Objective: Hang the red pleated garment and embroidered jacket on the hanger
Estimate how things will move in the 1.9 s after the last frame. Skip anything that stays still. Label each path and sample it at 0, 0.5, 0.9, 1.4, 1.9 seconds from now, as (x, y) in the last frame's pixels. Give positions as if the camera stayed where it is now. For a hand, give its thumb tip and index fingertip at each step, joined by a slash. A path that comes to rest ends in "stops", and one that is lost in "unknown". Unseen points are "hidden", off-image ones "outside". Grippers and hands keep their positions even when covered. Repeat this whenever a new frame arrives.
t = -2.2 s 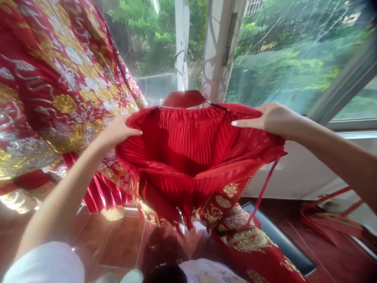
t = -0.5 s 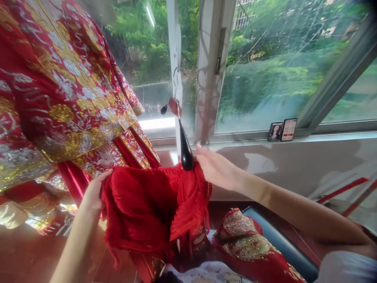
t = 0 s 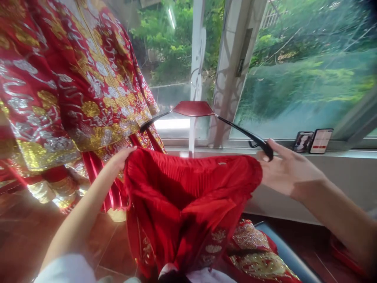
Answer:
red pleated skirt: (186, 206) (187, 179) (201, 178) (205, 180) (215, 171)
left hand: (139, 150)/(138, 152) (139, 95)/(133, 96) (175, 120)/(174, 116) (237, 105)/(228, 107) (229, 107)/(223, 114)
right hand: (262, 142)/(266, 156) (263, 135)/(272, 141) (259, 126)/(265, 145) (262, 123)/(262, 144) (300, 80)/(304, 93)

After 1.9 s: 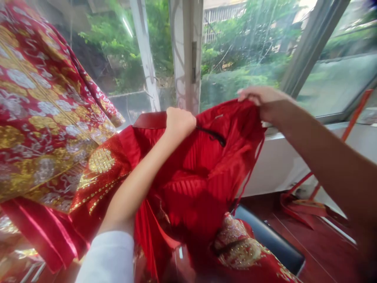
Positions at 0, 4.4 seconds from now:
red pleated skirt: (188, 185) (177, 184)
red and black hanger: (153, 120) (162, 120)
left hand: (189, 117)/(187, 124) (130, 145)/(127, 145)
right hand: (238, 91)/(244, 103) (200, 123)/(209, 129)

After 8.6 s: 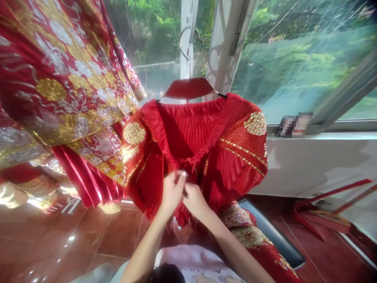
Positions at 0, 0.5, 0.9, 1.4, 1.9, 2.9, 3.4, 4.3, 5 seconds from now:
red pleated skirt: (191, 157) (191, 156) (192, 153) (193, 148) (192, 151) (193, 159) (192, 160) stops
left hand: (182, 172)/(185, 176) (178, 181)/(183, 187) (187, 189)/(189, 188) (182, 172)/(181, 174) (179, 175)/(173, 176) (189, 174)/(185, 182) (142, 141)/(140, 146) (182, 148)/(180, 143) (179, 131)/(167, 134)
right hand: (179, 190)/(177, 194) (191, 180)/(192, 189) (183, 177)/(182, 182) (184, 181)/(183, 187) (183, 181)/(183, 188) (192, 177)/(191, 185) (233, 147)/(224, 145) (207, 143)/(207, 146) (224, 126)/(221, 123)

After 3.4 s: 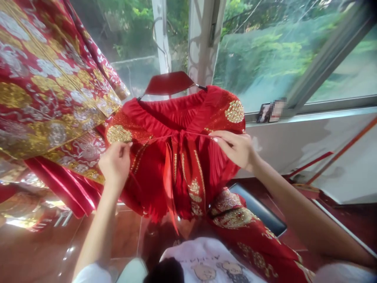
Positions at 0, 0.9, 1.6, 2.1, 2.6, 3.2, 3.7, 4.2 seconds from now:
left hand: (127, 144)/(127, 149) (170, 146)/(168, 141) (162, 130)/(150, 135) (150, 133)/(152, 135) (179, 126)/(179, 129) (169, 134)/(167, 137) (170, 124)/(166, 126) (167, 127)/(164, 127)
right hand: (216, 139)/(208, 139) (193, 138)/(194, 141) (206, 120)/(202, 118) (199, 138)/(197, 129) (183, 124)/(170, 112) (189, 125)/(177, 111) (192, 119)/(187, 107) (191, 120)/(187, 112)

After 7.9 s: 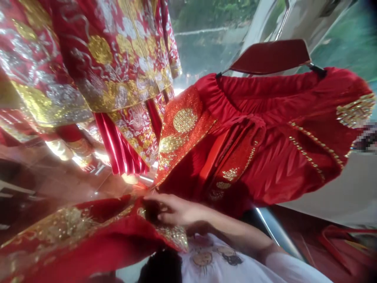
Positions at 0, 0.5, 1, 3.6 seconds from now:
red jacket with gold embroidery: (88, 236) (114, 175) (132, 133) (193, 139)

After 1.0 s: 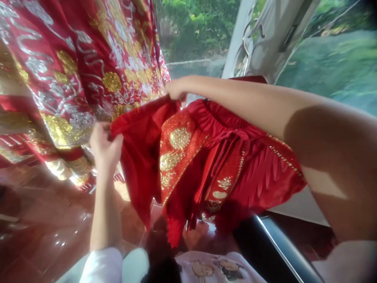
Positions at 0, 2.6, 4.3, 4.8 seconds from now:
red and black hanger: (249, 79) (249, 79) (241, 83) (250, 81)
red jacket with gold embroidery: (140, 149) (190, 150) (193, 134) (324, 101)
left hand: (123, 138)/(116, 131) (261, 57)/(258, 33) (288, 69)/(298, 61) (299, 106)/(313, 93)
right hand: (176, 100)/(174, 100) (258, 74)/(267, 73) outside unknown

